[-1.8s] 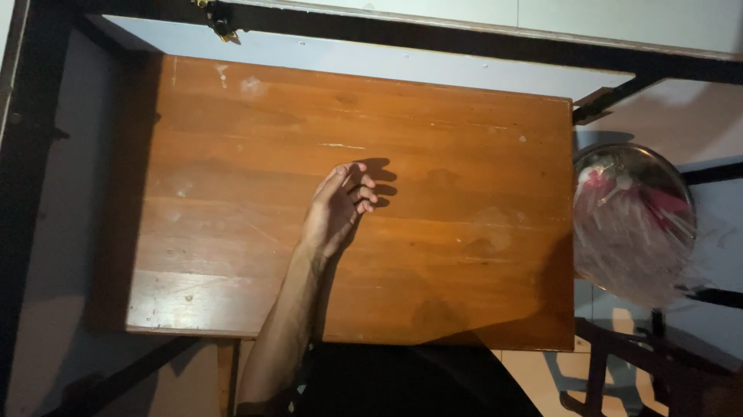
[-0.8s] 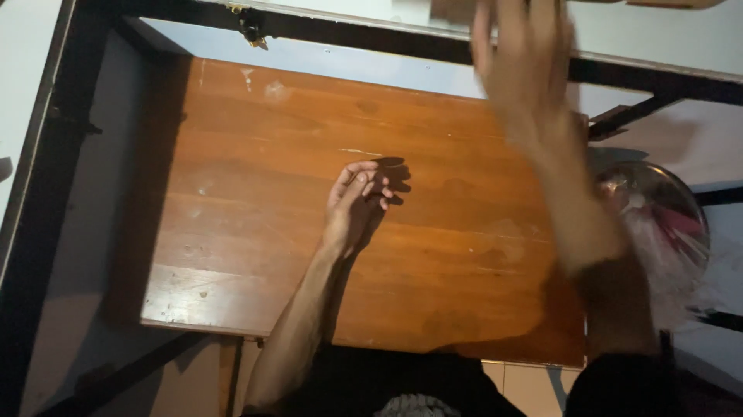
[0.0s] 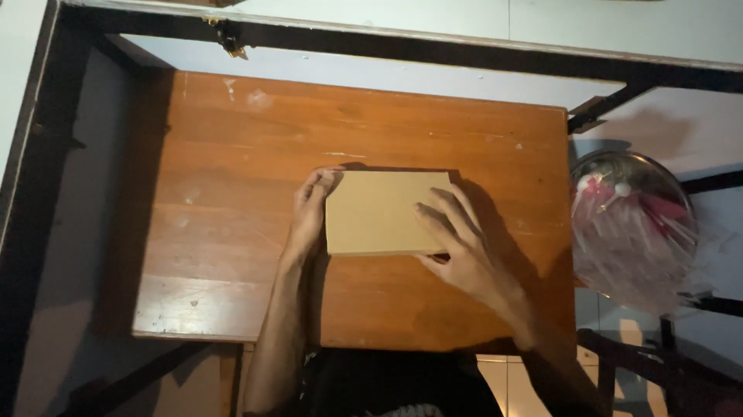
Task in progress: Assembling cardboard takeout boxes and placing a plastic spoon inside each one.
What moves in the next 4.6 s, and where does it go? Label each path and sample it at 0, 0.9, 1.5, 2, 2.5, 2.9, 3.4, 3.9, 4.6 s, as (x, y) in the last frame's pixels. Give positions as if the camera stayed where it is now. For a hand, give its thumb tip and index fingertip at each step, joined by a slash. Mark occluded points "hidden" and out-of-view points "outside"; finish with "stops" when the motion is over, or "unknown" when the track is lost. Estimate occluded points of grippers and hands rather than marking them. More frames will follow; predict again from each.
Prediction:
brown cardboard takeout box: (389, 212) (426, 174) (426, 188) (416, 193) (416, 193) (416, 193) (411, 190) (407, 188) (404, 183)
wrapped plastic spoon with pink napkin: hidden hidden hidden hidden hidden (498, 186) (387, 223) (386, 223) (392, 220)
left hand: (326, 177)/(338, 168) (365, 241)/(359, 164) (370, 285)/(365, 217) (345, 238)/(344, 239) (344, 236)/(340, 244) (352, 242)/(349, 233) (352, 244)/(349, 229) (354, 245)/(349, 230) (328, 180)/(324, 186)
right hand: (413, 249)/(413, 207) (532, 135)/(527, 122) (537, 145)/(536, 137) (580, 212)/(595, 217) (658, 202)/(666, 203) (556, 201)/(564, 184) (422, 232)/(417, 218) (392, 258)/(392, 225) (491, 155)/(482, 157)

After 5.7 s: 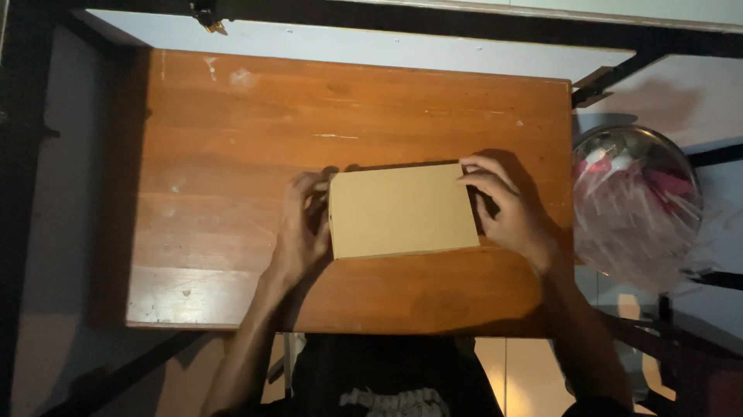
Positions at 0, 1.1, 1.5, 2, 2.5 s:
brown cardboard takeout box: (403, 210) (388, 178) (374, 170) (377, 173) (403, 186)
left hand: (333, 209)/(331, 184) (397, 226)/(380, 203) (409, 222)/(394, 201) (372, 208)/(336, 187) (374, 208)/(355, 201)
right hand: (477, 198)/(460, 181) (430, 249)/(430, 189) (419, 241)/(416, 190) (416, 239)/(418, 190) (430, 209)/(473, 145)

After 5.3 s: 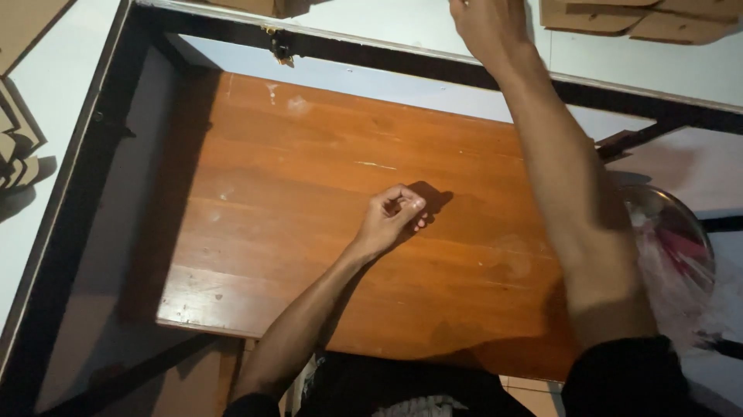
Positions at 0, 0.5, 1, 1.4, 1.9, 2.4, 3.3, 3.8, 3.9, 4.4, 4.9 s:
brown cardboard takeout box: hidden (451, 70) (426, 191) (422, 179) (441, 195) (479, 193) (449, 222) (444, 220) (441, 222) (435, 209) (439, 208)
left hand: (422, 200)/(420, 208) (400, 191)/(386, 159) (362, 165)/(372, 162) (373, 176)/(373, 138) (381, 240)/(377, 144) (395, 262)/(402, 164) (396, 191)/(393, 195) (436, 218)/(431, 186) (416, 216)/(422, 206) (400, 209)/(412, 201) (378, 182)/(381, 181)
right hand: outside/(476, 4) (460, 137)/(471, 116) (453, 233)/(462, 220) (459, 221)/(475, 201) (474, 257)/(507, 216) (582, 199)/(601, 185) (501, 208)/(535, 188) (451, 226)/(459, 201) (449, 226)/(457, 207) (593, 198)/(604, 186) (624, 235)/(656, 223)

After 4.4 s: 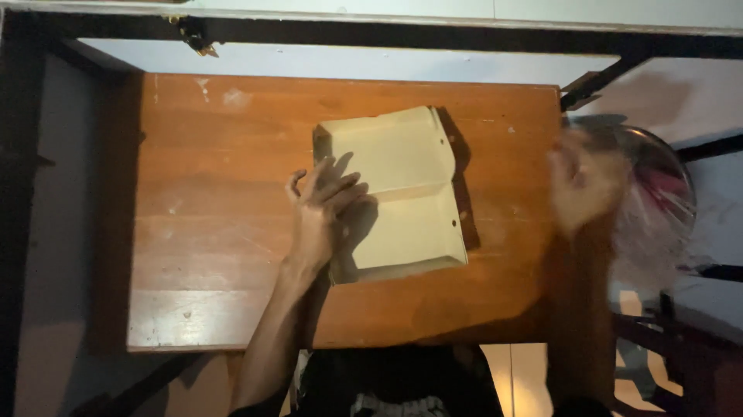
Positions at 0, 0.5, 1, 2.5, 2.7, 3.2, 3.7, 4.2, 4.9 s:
brown cardboard takeout box: (390, 193) (387, 195) (389, 195) (394, 197) (395, 197) (396, 193) (408, 212) (408, 240) (410, 225)
left hand: (354, 199)/(363, 190) (317, 178)/(320, 176) (316, 176)/(321, 179) (348, 191)/(332, 166) (348, 191)/(332, 167) (326, 182)/(304, 160) (326, 197)/(337, 175) (323, 240)/(327, 205) (355, 264)/(348, 246)
right hand: (556, 155)/(565, 141) (601, 183)/(632, 166) (650, 163)/(675, 174) (386, 290)/(386, 242) (386, 285)/(396, 242) (441, 207)/(446, 207) (473, 195)/(490, 196) (485, 227)/(461, 212) (454, 286)/(450, 217)

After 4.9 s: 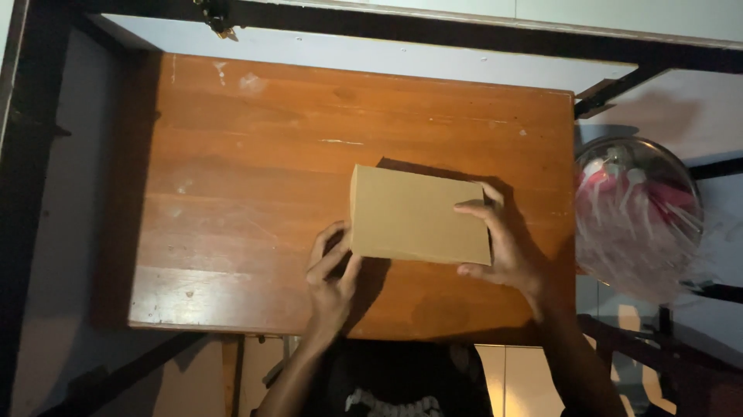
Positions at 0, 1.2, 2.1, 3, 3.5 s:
brown cardboard takeout box: (419, 215) (402, 175) (411, 209) outside outside
left hand: (361, 251)/(355, 232) (428, 234)/(422, 209) (356, 206)/(353, 204) (349, 157)/(360, 174) (346, 156)/(352, 179)
right hand: (459, 279)/(459, 210) (434, 253)/(447, 200) (440, 269)/(452, 220) (466, 44)/outside outside

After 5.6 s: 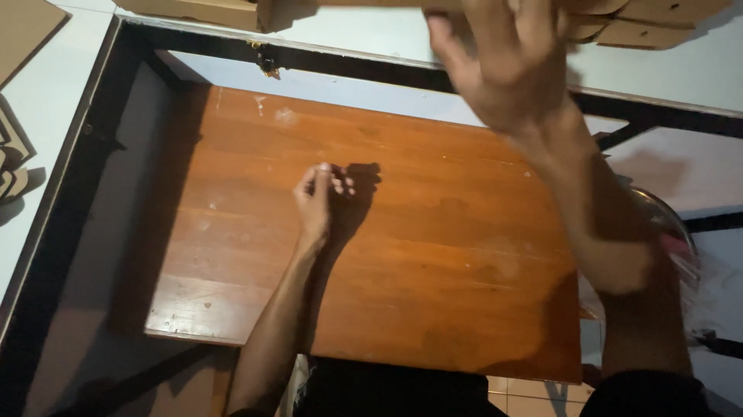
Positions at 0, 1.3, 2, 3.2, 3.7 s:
stack of brown cardboard takeout boxes: (389, 3) (244, 153) (237, 103) (224, 93) (224, 93)
brown cardboard takeout box: hidden (151, 103) (158, 70) (357, 124) (425, 184)
left hand: (331, 167)/(339, 187) (276, 208)/(218, 204) (309, 153)/(253, 153) (344, 217)/(330, 231) (361, 180)/(361, 165)
right hand: (440, 18)/outside (334, 194)/(318, 190) (372, 184)/(362, 172) (431, 153)/(426, 145) (450, 224)/(460, 174)

